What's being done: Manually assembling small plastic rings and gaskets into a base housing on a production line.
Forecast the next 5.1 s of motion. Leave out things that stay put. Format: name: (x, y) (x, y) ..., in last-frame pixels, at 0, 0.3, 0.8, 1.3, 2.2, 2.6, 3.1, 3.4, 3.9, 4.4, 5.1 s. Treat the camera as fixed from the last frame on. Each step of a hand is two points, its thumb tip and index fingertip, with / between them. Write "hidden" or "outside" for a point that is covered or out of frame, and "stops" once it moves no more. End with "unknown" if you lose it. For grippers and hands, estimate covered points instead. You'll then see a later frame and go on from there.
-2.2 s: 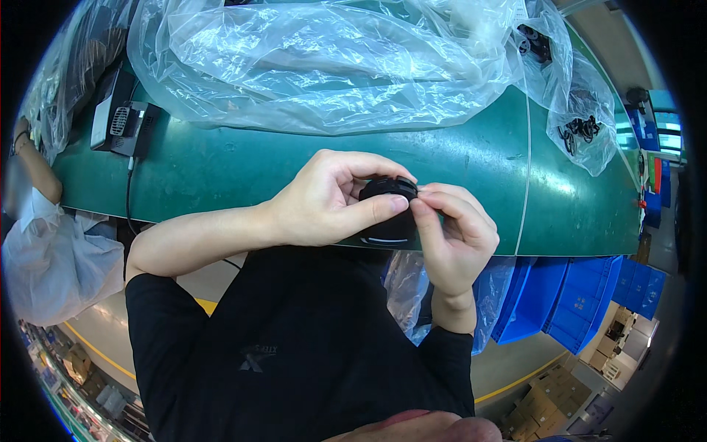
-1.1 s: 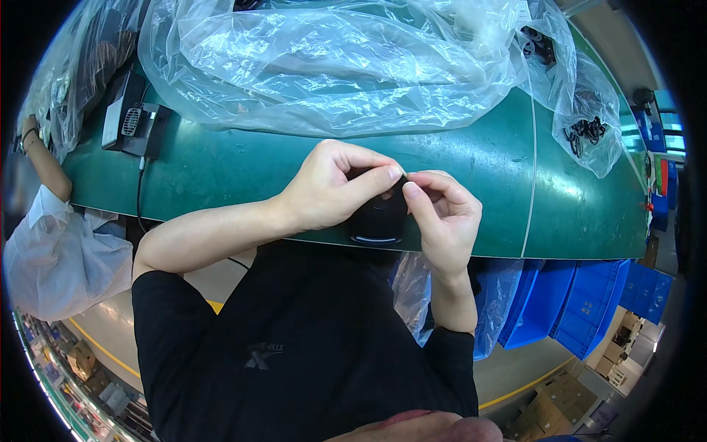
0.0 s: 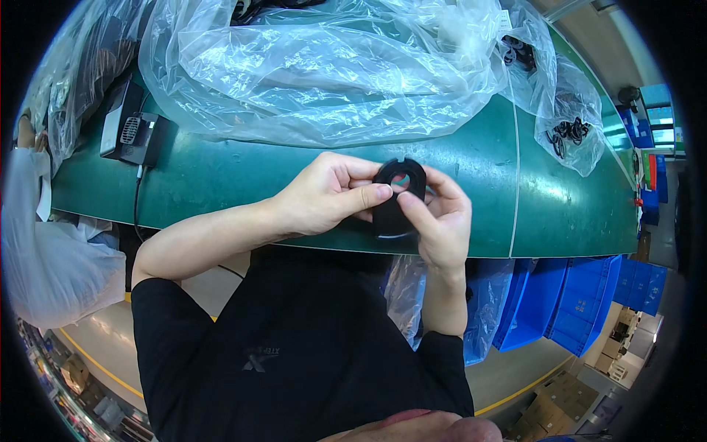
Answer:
black plastic base housing: (397, 201) (395, 216) (411, 257) (443, 297) hidden hidden hidden hidden hidden hidden hidden
black plastic base housing: hidden hidden hidden hidden outside outside (364, 187) (388, 208) (384, 167) (375, 162) (383, 177)
black plastic ring: hidden hidden hidden hidden hidden hidden hidden hidden (509, 52) (505, 81) (388, 153)
left hand: (388, 188)/(404, 182) (388, 183)/(400, 195) (389, 210)/(405, 203) (383, 187)/(392, 182) (384, 196)/(395, 188) (376, 197)/(386, 193) (361, 122)/(386, 144) (381, 175)/(390, 160) (365, 138)/(365, 128) (365, 139)/(379, 140) (384, 155)/(397, 144)
right hand: (405, 192)/(411, 165) (418, 186)/(413, 171) (430, 267)/(438, 244) (445, 306)/(441, 305) (374, 18)/(378, 10) outside (410, 165)/(387, 152) (439, 186)/(424, 168) (501, 56)/(505, 51) (520, 84)/(512, 84) (405, 156)/(405, 139)

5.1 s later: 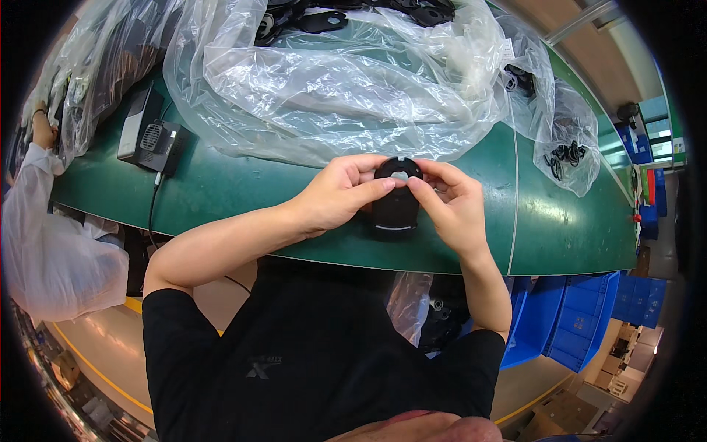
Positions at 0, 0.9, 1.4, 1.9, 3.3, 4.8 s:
black plastic base housing: (395, 199) (401, 213) (398, 210) (396, 205) (402, 213) (393, 232)
black plastic ring: (399, 177) (394, 196) (393, 191) (395, 186) (409, 199) hidden
thin black gasket: hidden (554, 165) (507, 181) (443, 211) (411, 201) (407, 212)
left hand: (395, 179)/(406, 169) (390, 194)/(396, 184) (387, 190)/(392, 178) (391, 184)/(396, 174) (397, 202)/(412, 188) (393, 218)/(399, 215)
right hand: (414, 181)/(414, 165) (553, 168)/(557, 169) (508, 188)/(510, 185) (443, 222)/(454, 201) (408, 217)/(430, 180) (408, 211)/(406, 200)

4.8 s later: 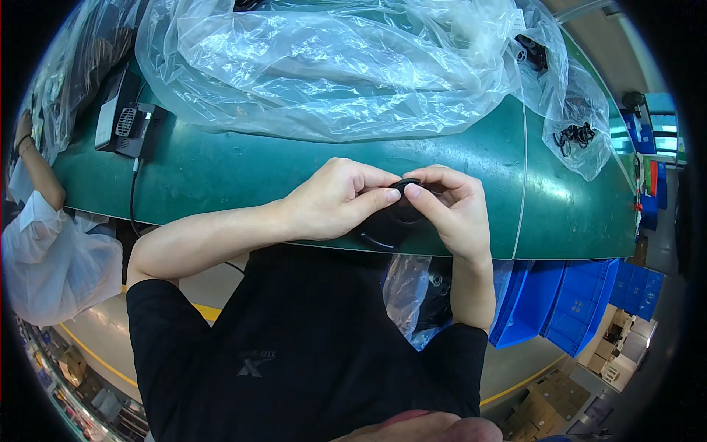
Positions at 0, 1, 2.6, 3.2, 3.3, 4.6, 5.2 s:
black plastic base housing: (392, 215) (387, 214) (395, 191) (386, 212) (386, 211) (391, 190) (396, 186)
thin black gasket: (408, 190) (401, 185) (408, 181) (400, 185) (400, 185) (402, 172) (409, 175)
left hand: (392, 196)/(399, 193) (388, 188)/(394, 185) (390, 175)/(403, 168) (390, 183)/(402, 181) (390, 184)/(402, 182) (388, 172)/(393, 154) (392, 193)/(402, 163)
right hand: (409, 189)/(406, 177) (402, 183)/(399, 172) (402, 198)/(433, 151) (409, 180)/(407, 164) (409, 179)/(404, 166) (406, 191)/(425, 156) (410, 191)/(432, 164)

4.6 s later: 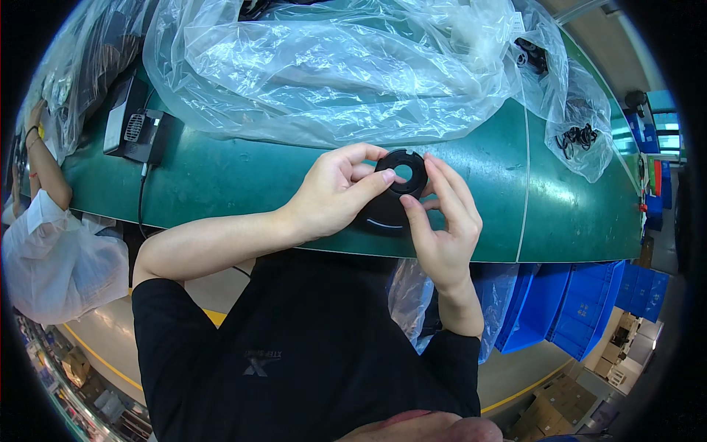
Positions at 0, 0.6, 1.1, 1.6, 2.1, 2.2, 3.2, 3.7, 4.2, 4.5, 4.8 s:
black plastic base housing: (393, 194) (399, 190) (406, 191) (400, 189) (409, 199) (411, 200) (401, 198) (404, 192) (408, 202) stops
black plastic ring: (402, 173) (406, 176) (413, 185) (407, 177) (414, 196) (416, 197) (408, 189) (410, 186) (414, 198) stops
thin black gasket: (404, 177) (411, 180) (418, 190) (410, 183) (421, 205) (423, 207) (411, 193) (417, 195) (421, 206) (416, 201) (416, 201)
left hand: (390, 177)/(395, 159) (394, 197)/(404, 168) (395, 204)/(407, 174) (394, 200)/(405, 169) (393, 209)/(408, 185) (393, 211)/(410, 187) (394, 207)/(405, 182) (393, 206)/(406, 178) (393, 213)/(409, 188) stops
right hand: (408, 196)/(426, 161) (412, 196)/(433, 168) (415, 205)/(428, 195) (410, 203)/(429, 186) (412, 215)/(424, 206) (412, 222)/(422, 210) (405, 208)/(425, 176) (410, 211)/(424, 194) (410, 223)/(422, 212) (413, 215)/(429, 208) (411, 215)/(428, 207)

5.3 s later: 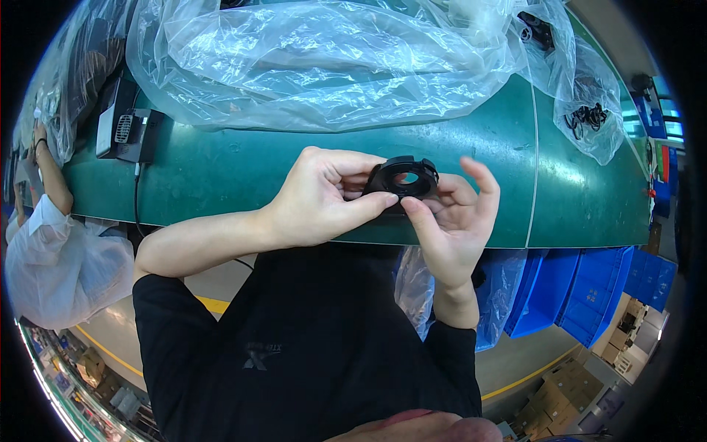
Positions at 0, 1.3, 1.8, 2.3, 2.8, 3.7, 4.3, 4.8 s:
black plastic base housing: (399, 183) (370, 205) (375, 212) (407, 190) (405, 190) (413, 247) (445, 291) hidden
thin black gasket: (408, 181) (393, 174) hidden hidden hidden hidden hidden hidden
left hand: (388, 199)/(402, 174) (387, 181)/(393, 174) (386, 171)/(395, 175) (393, 169)/(408, 161) (394, 169)/(407, 161) (399, 188)/(416, 192) (381, 176)/(391, 169) (383, 186)/(395, 179)
right hand: (409, 199)/(442, 163) (401, 187)/(401, 176) (403, 180)/(398, 176) (423, 175)/(429, 145) (414, 180)/(422, 147) (436, 245)/(438, 222) (454, 295)/(449, 296) (492, 278)/(490, 268)

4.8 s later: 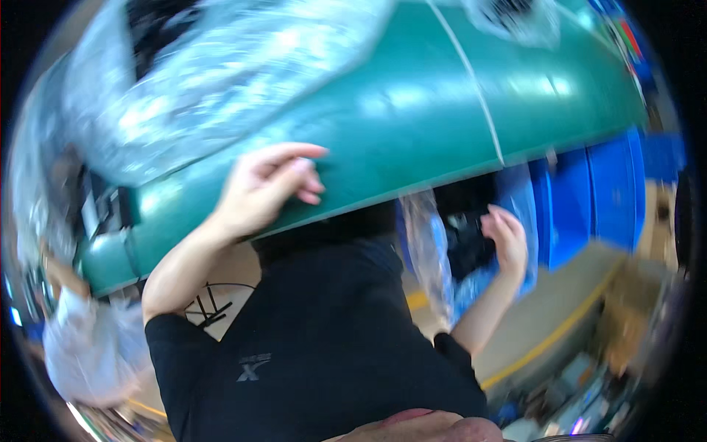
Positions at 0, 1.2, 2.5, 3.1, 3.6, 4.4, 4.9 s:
black plastic base housing: hidden outside (264, 117) (289, 129) (294, 130) (292, 136) (303, 153)
black plastic ring: hidden hidden hidden outside outside (285, 111) (295, 132)
left hand: (303, 163)/(319, 152) (310, 161)/(319, 143) (238, 113)/(251, 99) (264, 113)/(271, 99) (269, 116)/(284, 102) (278, 119)/(296, 109) (280, 137)/(297, 121)
right hand: (496, 216)/(491, 207) outside outside outside outside (308, 142)/(289, 116) (334, 100)/(332, 92)

